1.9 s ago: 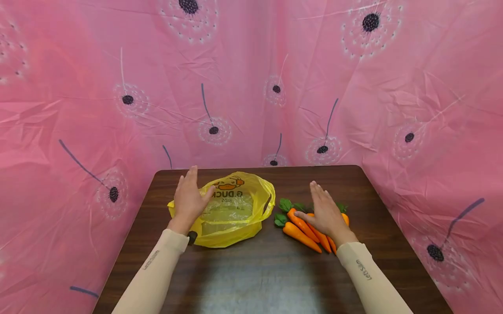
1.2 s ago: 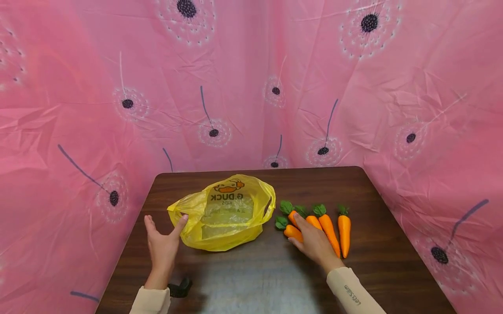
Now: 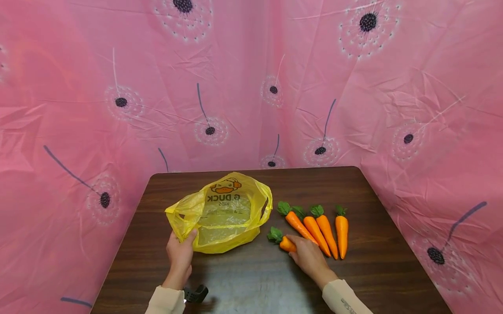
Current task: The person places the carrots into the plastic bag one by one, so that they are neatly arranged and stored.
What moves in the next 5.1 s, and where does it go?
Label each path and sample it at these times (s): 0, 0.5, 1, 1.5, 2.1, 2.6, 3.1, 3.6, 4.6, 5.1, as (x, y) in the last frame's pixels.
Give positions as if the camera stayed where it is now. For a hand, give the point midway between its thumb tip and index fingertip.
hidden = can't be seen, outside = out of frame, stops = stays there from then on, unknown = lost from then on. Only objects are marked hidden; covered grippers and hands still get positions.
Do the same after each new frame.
orange carrot with green leaves: (290, 246) (278, 260) (249, 255) (224, 214) (212, 215) (209, 219) (208, 225) (207, 232) (207, 224) (207, 224)
right hand: (290, 247) (276, 264) (245, 247) (227, 204) (215, 207) (211, 211) (210, 215) (210, 222) (214, 214) (224, 241)

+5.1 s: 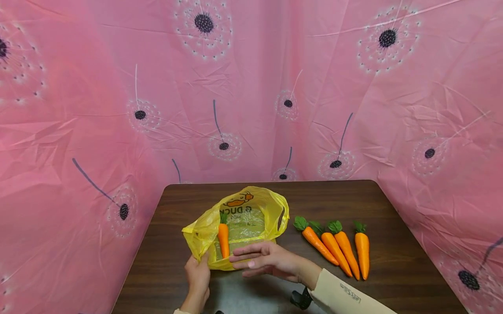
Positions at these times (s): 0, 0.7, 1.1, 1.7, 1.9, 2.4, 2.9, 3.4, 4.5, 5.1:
orange carrot with green leaves: (316, 242) (316, 242) (316, 242) (309, 231) (309, 231) (309, 240) (294, 265) (268, 280) (231, 232) (231, 235)
right hand: (242, 259) (304, 253) (310, 241) (312, 233) (312, 233) (309, 243) (289, 270) (257, 275) (231, 220) (231, 223)

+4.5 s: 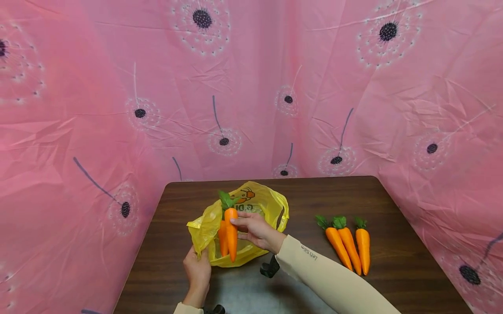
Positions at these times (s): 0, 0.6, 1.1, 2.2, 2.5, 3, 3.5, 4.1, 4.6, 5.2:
orange carrot with green leaves: (338, 245) (338, 245) (338, 245) (338, 245) (338, 245) (338, 245) (338, 245) (338, 245) (338, 245) (330, 234)
right hand: (232, 218) (232, 221) (234, 215) (232, 226) (231, 224) (225, 225) (235, 256) (294, 266) (329, 242) (332, 236)

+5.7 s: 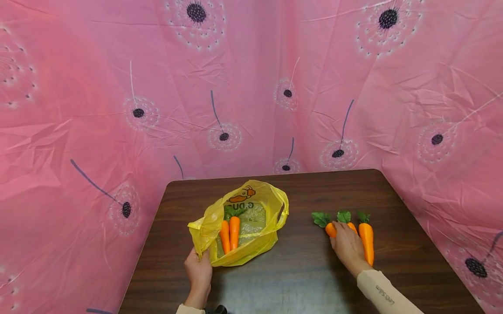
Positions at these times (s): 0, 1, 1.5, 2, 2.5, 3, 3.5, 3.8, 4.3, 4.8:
orange carrot with green leaves: (331, 230) (305, 256) (283, 249) (250, 228) (234, 230) (236, 226) (240, 226) (243, 228) stops
right hand: (335, 232) (302, 243) (282, 233) (253, 215) (235, 218) (238, 215) (243, 216) (245, 218) (246, 221) (246, 222)

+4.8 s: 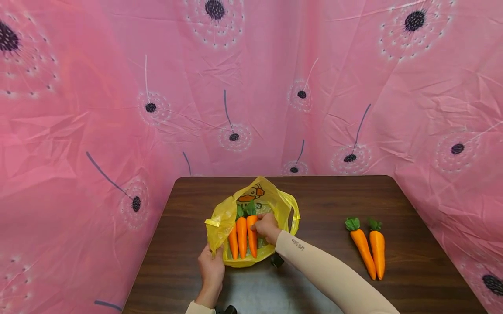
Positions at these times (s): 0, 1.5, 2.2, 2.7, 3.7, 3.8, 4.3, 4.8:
orange carrot with green leaves: (363, 250) (363, 250) (363, 250) (363, 250) (358, 238) (355, 239) (340, 267) (316, 288)
right hand: (256, 224) (254, 229) (314, 276) (359, 240) (360, 240) (357, 242) (335, 254) (309, 271)

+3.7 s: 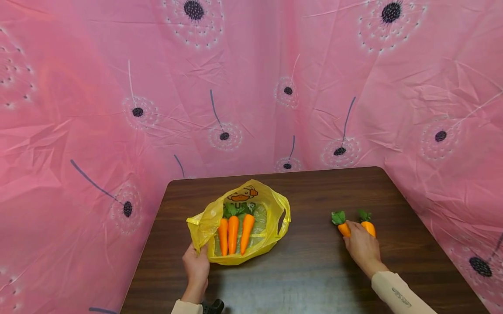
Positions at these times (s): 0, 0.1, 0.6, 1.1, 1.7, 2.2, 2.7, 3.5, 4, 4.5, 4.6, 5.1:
orange carrot with green leaves: (345, 230) (342, 231) (327, 259) (302, 281) (260, 253) (245, 223) (250, 222) (253, 227) (251, 229) stops
right hand: (349, 232) (347, 234) (324, 247) (299, 265) (260, 237) (249, 211) (253, 211) (256, 217) (254, 220) stops

